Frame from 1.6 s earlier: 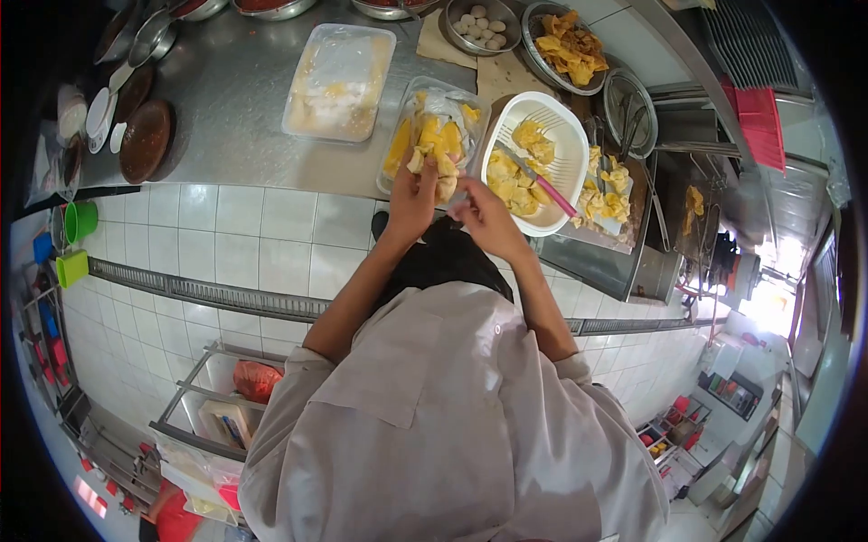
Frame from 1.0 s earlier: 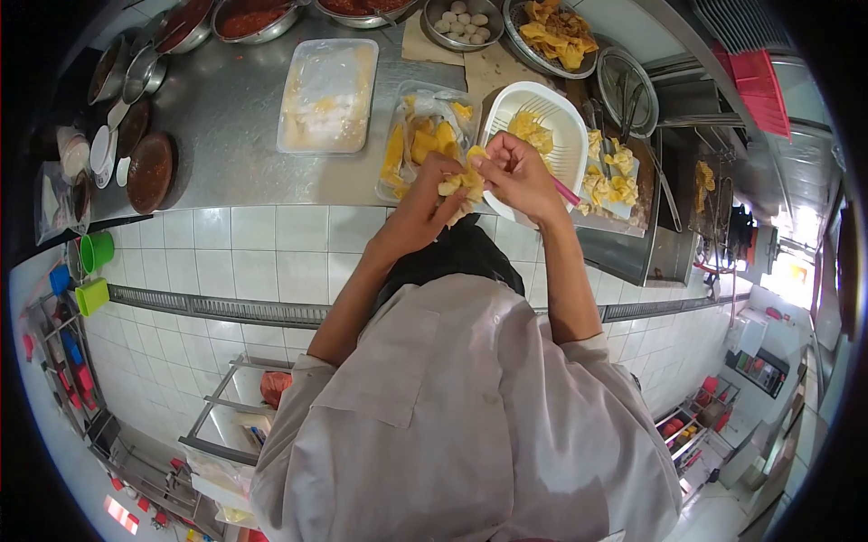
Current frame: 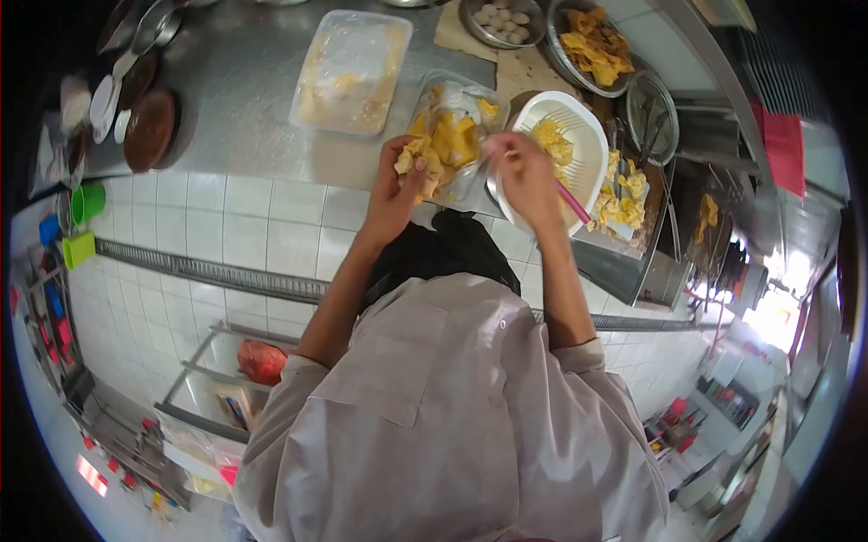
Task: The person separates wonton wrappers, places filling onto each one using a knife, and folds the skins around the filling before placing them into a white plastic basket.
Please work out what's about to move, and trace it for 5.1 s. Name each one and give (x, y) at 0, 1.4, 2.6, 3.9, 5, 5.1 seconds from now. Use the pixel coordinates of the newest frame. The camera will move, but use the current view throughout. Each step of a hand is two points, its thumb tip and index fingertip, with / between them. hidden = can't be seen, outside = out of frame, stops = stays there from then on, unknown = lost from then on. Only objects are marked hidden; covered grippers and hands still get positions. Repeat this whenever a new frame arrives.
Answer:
yellow wonton wrapper bundle: (419, 164) (385, 181) (356, 194) (478, 161) (493, 169) (494, 168)
left hand: (422, 163)/(419, 143) (382, 169)/(380, 158) (354, 183)/(353, 174) (429, 125)/(496, 124) (480, 153)/(499, 132) (480, 151)/(499, 131)
right hand: (489, 149)/(494, 144) (469, 142)/(471, 136) (447, 138)/(448, 126) (502, 152)/(514, 146) (524, 173)/(530, 164) (526, 174)/(529, 163)

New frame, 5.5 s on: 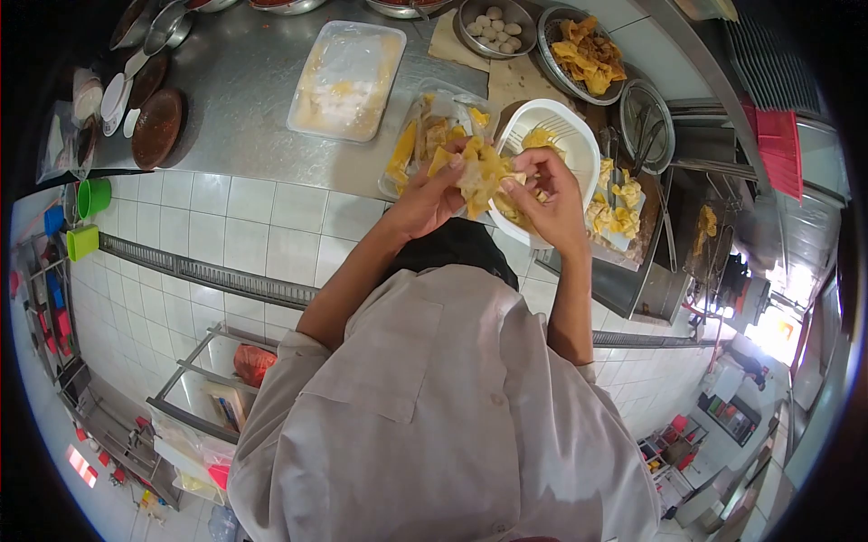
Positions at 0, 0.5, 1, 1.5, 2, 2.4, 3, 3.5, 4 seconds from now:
yellow wonton wrapper bundle: (477, 173) (461, 171) (485, 177) (491, 176) (499, 180) (527, 171) (503, 133) (473, 133) (510, 176)
pink-handled knife: hidden (541, 180) (521, 186) (518, 189) (526, 192) (562, 176) (525, 167) (505, 170) (556, 214)
left hand: (459, 161)/(472, 141) (464, 166)/(468, 140) (452, 135)/(492, 144) (451, 129)/(497, 142) (489, 196)/(508, 138) (508, 182)/(527, 124) (483, 134)/(508, 116) (447, 119)/(485, 108) (512, 162)/(527, 178)
right hand: (512, 175)/(519, 162) (564, 211)/(570, 199) (546, 227)/(546, 203) (542, 228)/(541, 201) (543, 233)/(545, 209) (562, 250)/(569, 221) (529, 248)/(540, 211) (524, 252)/(537, 216) (562, 229)/(573, 216)

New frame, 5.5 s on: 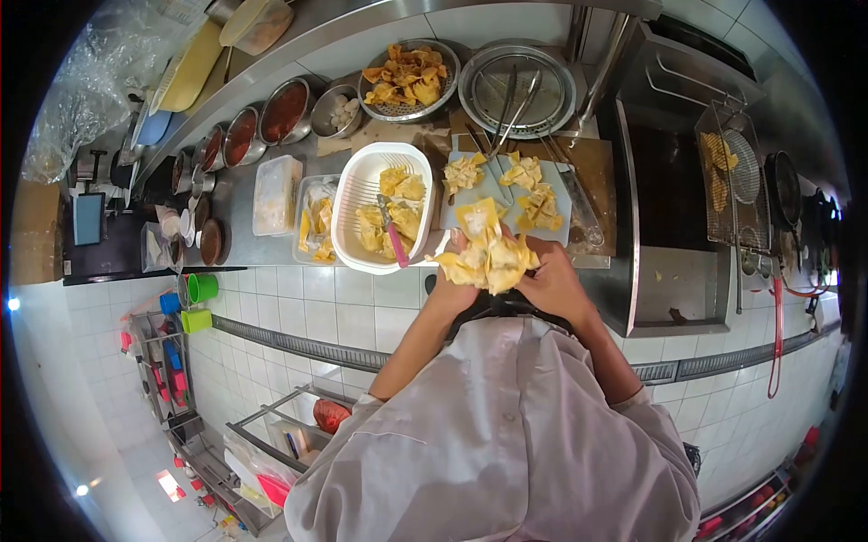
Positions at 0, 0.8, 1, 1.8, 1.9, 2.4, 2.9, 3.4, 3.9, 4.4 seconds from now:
yellow wonton wrapper bundle: (488, 253) (472, 240) (440, 198) (472, 242) (478, 249) (451, 242) (419, 206) (380, 194) (399, 209) (437, 241)
left hand: (458, 236)/(498, 230) (458, 229)/(477, 216) (443, 199)/(466, 195) (446, 221)/(485, 215) (451, 224)/(488, 220) (432, 229)/(459, 216) (399, 213)/(417, 201) (385, 224)/(366, 199) (399, 230)/(374, 204) (446, 261)/(425, 217)
right hand: (502, 268)/(507, 261) (513, 200)/(510, 202) (493, 229)/(493, 225) (531, 268)/(539, 236) (524, 276)/(540, 230) (485, 253)/(495, 242) (459, 227)/(466, 216) (384, 234)/(402, 222) (388, 261)/(399, 261) (422, 270)/(435, 215)

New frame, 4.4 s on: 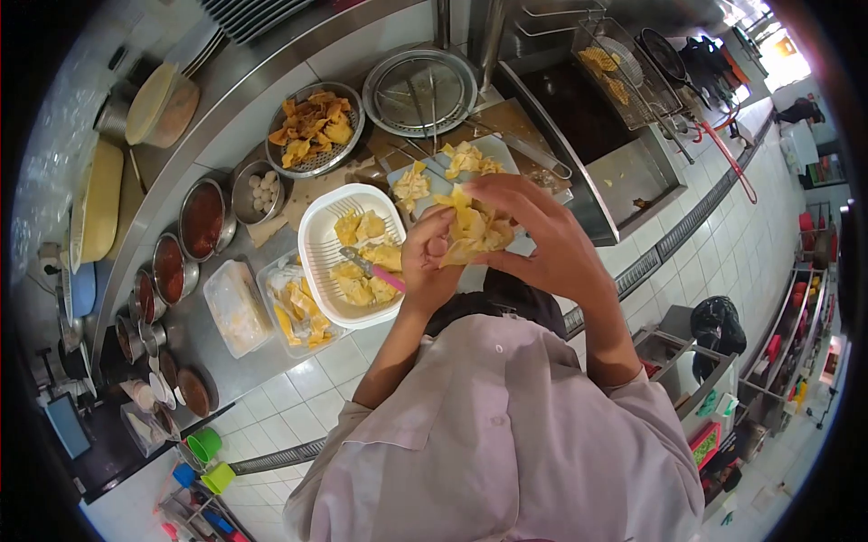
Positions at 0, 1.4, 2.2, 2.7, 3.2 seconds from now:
yellow wonton wrapper bundle: (473, 228) (588, 124) (550, 97) hidden hidden
left hand: (477, 249)/(445, 216) (563, 134)/(561, 136) (469, 210)/(470, 208) (458, 216)/(445, 200) (456, 223)/(447, 205)
right hand: (482, 257)/(477, 196) (605, 130)/(592, 109) (557, 93)/(548, 81) (550, 99)/(540, 92) (505, 187)/(481, 175)

